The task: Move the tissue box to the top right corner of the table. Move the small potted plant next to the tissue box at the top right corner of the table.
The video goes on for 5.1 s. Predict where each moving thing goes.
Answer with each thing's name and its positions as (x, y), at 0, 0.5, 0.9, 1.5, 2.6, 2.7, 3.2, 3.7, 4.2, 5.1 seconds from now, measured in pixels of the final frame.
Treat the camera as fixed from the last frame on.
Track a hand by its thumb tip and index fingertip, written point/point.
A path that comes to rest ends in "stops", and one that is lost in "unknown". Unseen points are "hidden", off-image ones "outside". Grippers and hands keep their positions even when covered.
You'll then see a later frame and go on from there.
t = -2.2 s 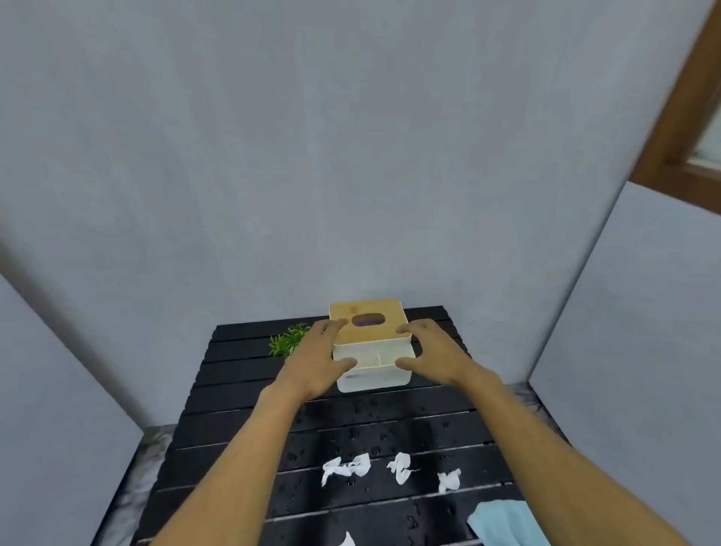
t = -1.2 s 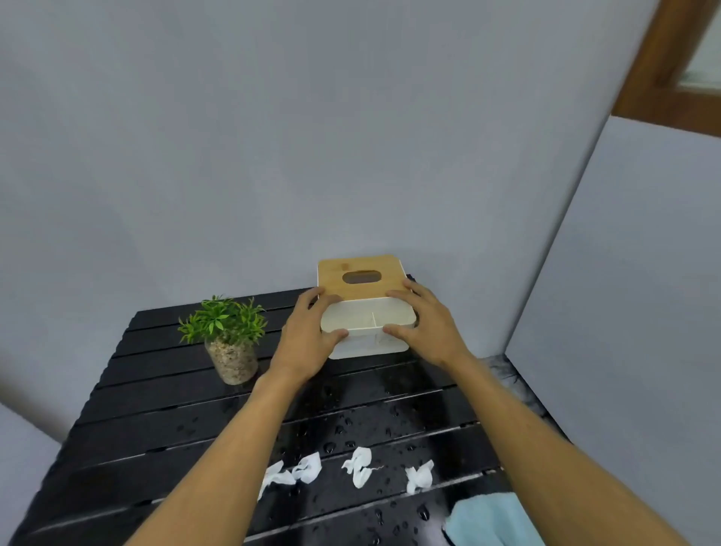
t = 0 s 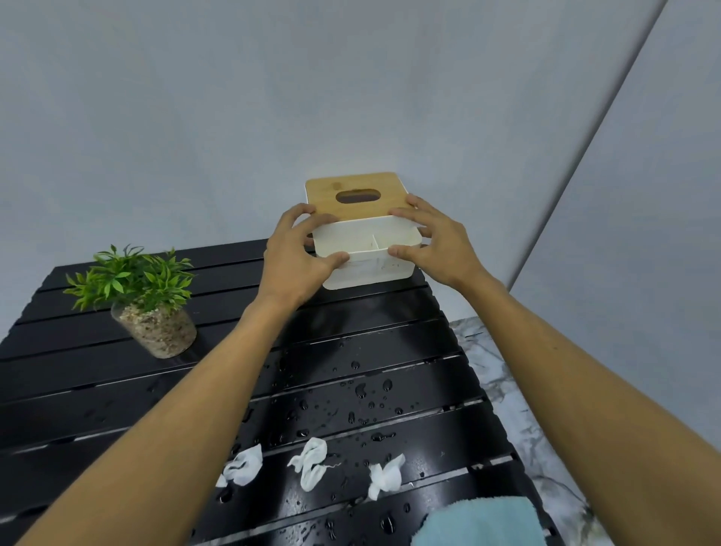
small potted plant: (143, 301) (143, 301) (143, 301) (143, 301) (202, 276) (229, 266) (265, 234) (270, 217) stops
left hand: (350, 256)/(338, 221) (315, 287)/(297, 233) (130, 405)/(120, 334) (95, 403)/(87, 360) (146, 372)/(148, 340) (177, 350)/(179, 319) (219, 311)/(217, 286) stops
right hand: (390, 248)/(392, 208) (387, 265)/(397, 221) (264, 379)/(280, 319) (129, 392)/(163, 335) (186, 303)/(225, 265) (215, 292)/(251, 257) (252, 256)/(285, 223) (258, 238)/(290, 209) (260, 235)/(293, 206) (265, 248)/(299, 221)

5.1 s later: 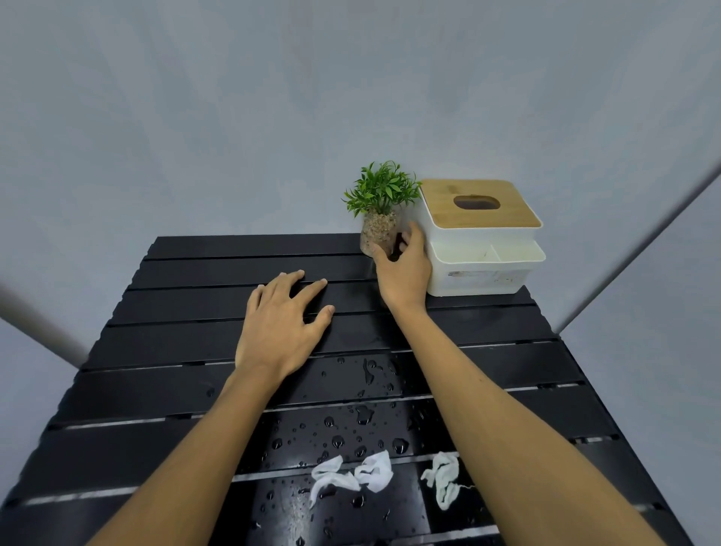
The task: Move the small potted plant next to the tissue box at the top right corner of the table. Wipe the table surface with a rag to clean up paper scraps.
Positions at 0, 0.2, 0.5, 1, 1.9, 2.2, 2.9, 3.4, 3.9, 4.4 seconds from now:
light blue rag: outside outside outside outside outside outside outside (581, 472) (562, 448) (433, 461)
white paper scrap: (374, 471) (374, 471) (374, 471) (374, 471) (374, 471) (374, 471) (374, 471) (374, 471) (374, 471) (363, 488)
white paper scrap: (444, 478) (444, 478) (444, 478) (444, 478) (444, 478) (444, 478) (444, 478) (444, 478) (444, 478) (378, 523)
white paper scrap: (530, 515) (530, 515) (530, 515) (530, 515) (530, 515) (530, 515) (530, 515) (530, 515) (530, 515) outside
left hand: (328, 304)/(321, 278) (328, 303)/(321, 278) (317, 307)/(314, 278) outside/(236, 526) outside outside outside outside outside/(139, 529) outside/(141, 528)
right hand: (374, 245)/(407, 221) (378, 271)/(402, 244) (407, 317)/(420, 289) outside/(418, 509) outside outside outside outside/(661, 517) (557, 503)/(566, 450) (414, 527)/(407, 470)

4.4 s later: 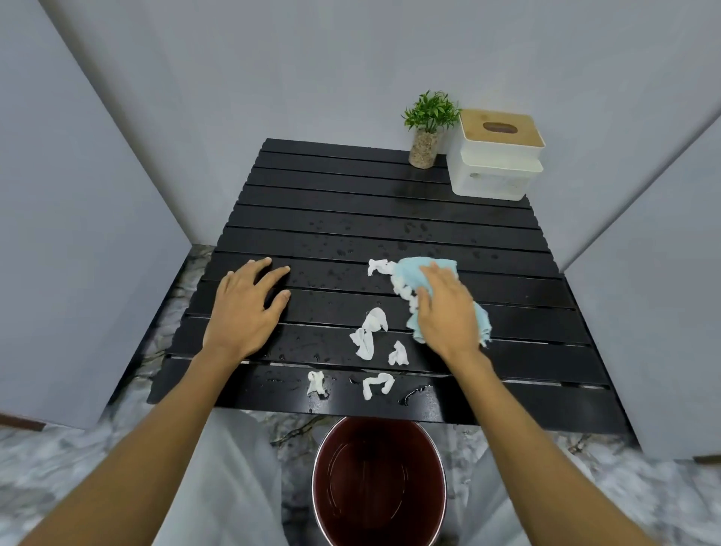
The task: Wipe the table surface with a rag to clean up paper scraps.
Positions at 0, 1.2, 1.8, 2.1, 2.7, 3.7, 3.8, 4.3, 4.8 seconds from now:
light blue rag: (439, 299) (505, 270) (396, 284) (465, 245) (484, 244) (371, 272) (359, 281) (413, 240) (371, 229)
white paper scrap: (379, 267) (336, 275) (336, 275) (336, 275) (336, 275) (337, 276) (331, 290) (332, 297) (332, 297)
left hand: (282, 290)/(283, 268) (285, 276)/(284, 255) (285, 275)/(283, 255) (284, 274)/(282, 255) (287, 253)/(282, 236) (286, 256)/(283, 235) (286, 257)/(283, 236) (273, 271)/(268, 245) (272, 270)/(268, 244)
right hand: (424, 289)/(424, 268) (494, 248)/(504, 236) (396, 265)/(383, 252) (476, 220)/(467, 203) (467, 221)/(479, 210) (356, 257)/(344, 245) (353, 260)/(341, 250) (383, 222)/(394, 208) (343, 212)/(341, 196)

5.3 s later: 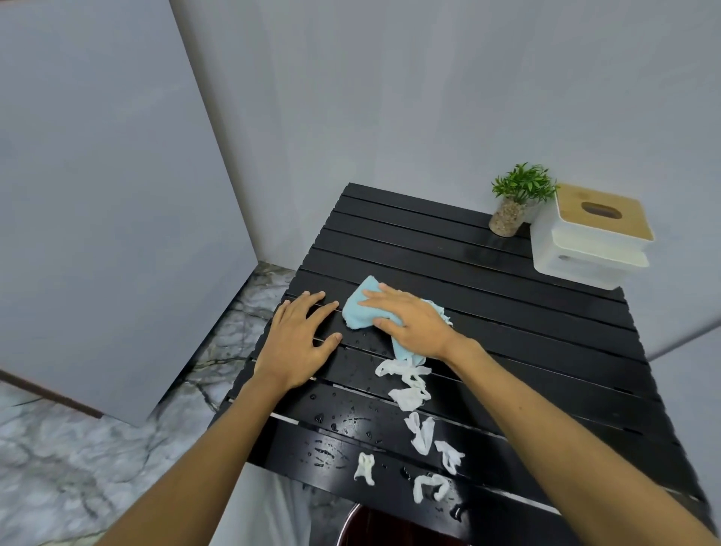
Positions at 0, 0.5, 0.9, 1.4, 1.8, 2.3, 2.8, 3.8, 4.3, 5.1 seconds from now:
light blue rag: (394, 317) (417, 314) (417, 306) (358, 330) (359, 389) (336, 354) (325, 383) (402, 347) (428, 358) (404, 450)
white paper scrap: (421, 432) (421, 432) (421, 432) (421, 432) (423, 447) hidden hidden hidden hidden hidden
white paper scrap: (365, 468) (365, 468) (365, 468) (365, 468) (365, 468) (365, 468) (365, 468) (365, 468) (365, 468) (375, 515)
left hand: (338, 332)/(335, 300) (317, 358)/(317, 321) (306, 359)/(309, 329) (304, 361)/(305, 326) (301, 366)/(305, 329) (286, 370)/(287, 338) (273, 371)/(284, 341) (304, 376)/(305, 341) (314, 370)/(319, 338) (314, 371)/(317, 341)
right hand: (375, 318)/(361, 302) (414, 296)/(404, 281) (394, 303)/(404, 279) (341, 338)/(331, 313) (344, 391)/(324, 376) (329, 349)/(313, 332) (309, 400)/(293, 378) (398, 320)/(382, 312) (419, 376)/(406, 340) (390, 465)/(374, 432)

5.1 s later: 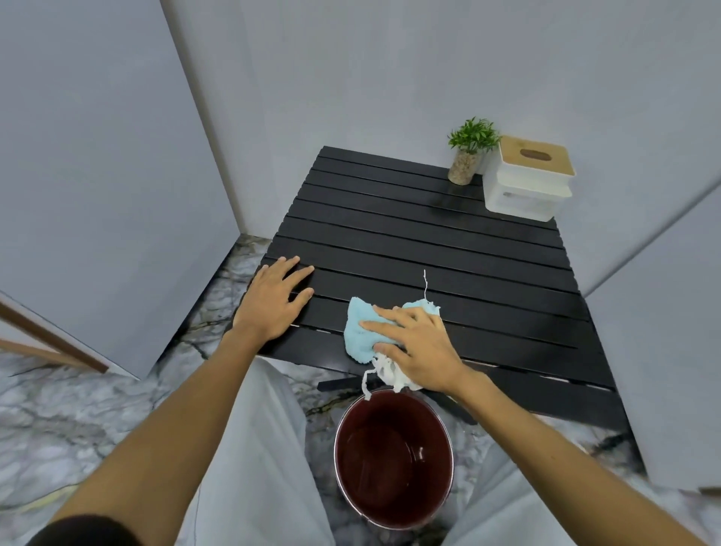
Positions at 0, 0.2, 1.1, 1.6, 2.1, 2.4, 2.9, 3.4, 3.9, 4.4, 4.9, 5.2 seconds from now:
light blue rag: (385, 330) (380, 363) (425, 313) (397, 352) (422, 323) (421, 319) (415, 330) (439, 344) (522, 352) (551, 358) (559, 362) (575, 372)
left hand: (309, 286)/(308, 265) (308, 287)/(308, 265) (308, 288)/(308, 267) (308, 287)/(309, 267) (310, 287)/(310, 266) (338, 301)/(341, 276) (343, 303)/(346, 280) (341, 305)/(344, 281) (341, 306)/(343, 281) (341, 304)/(342, 280) (342, 304)/(342, 280) (346, 292)/(343, 273)
right hand: (375, 340)/(361, 320) (375, 378)/(357, 358) (429, 313)/(418, 297) (408, 368)/(391, 345) (436, 319)/(415, 302) (413, 322)/(409, 295) (399, 346)/(390, 321) (434, 345)/(427, 324) (518, 347)/(517, 333) (548, 345)/(550, 332) (554, 345)/(562, 334) (521, 309)/(530, 289)

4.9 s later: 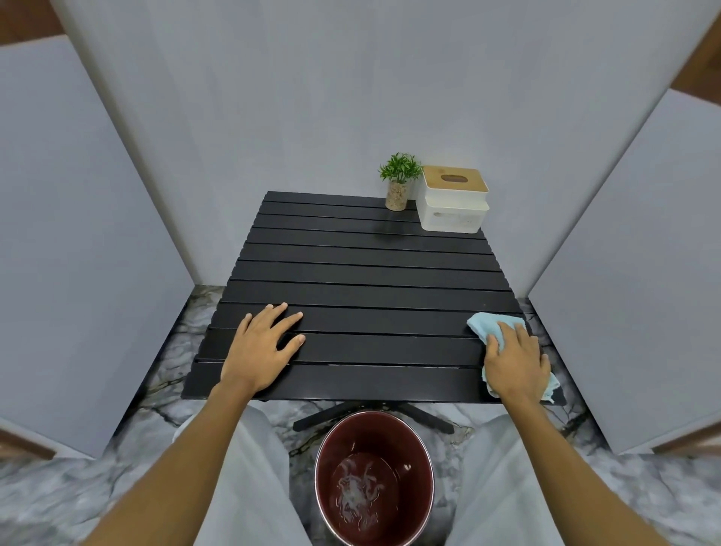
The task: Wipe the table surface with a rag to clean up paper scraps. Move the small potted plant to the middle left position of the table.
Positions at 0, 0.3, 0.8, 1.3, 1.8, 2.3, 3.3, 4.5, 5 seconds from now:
small potted plant: (399, 181) (399, 181) (399, 181) (399, 181) (400, 179) (404, 178) (347, 209) stops
light blue rag: (509, 355) (522, 362) stops
left hand: (300, 334)/(299, 312) (302, 322)/(299, 305) (366, 245)/(358, 225) (393, 217)/(385, 196) (404, 197)/(388, 177) (410, 192)/(393, 175) (354, 225)/(334, 207) (356, 227)/(335, 208) (351, 241)/(327, 216)
right hand: (494, 338)/(501, 328) (462, 311)/(467, 293) (420, 253)/(424, 239) (412, 239)/(416, 225) (409, 241)/(412, 228) (407, 241)/(410, 230) (402, 258)/(402, 246) stops

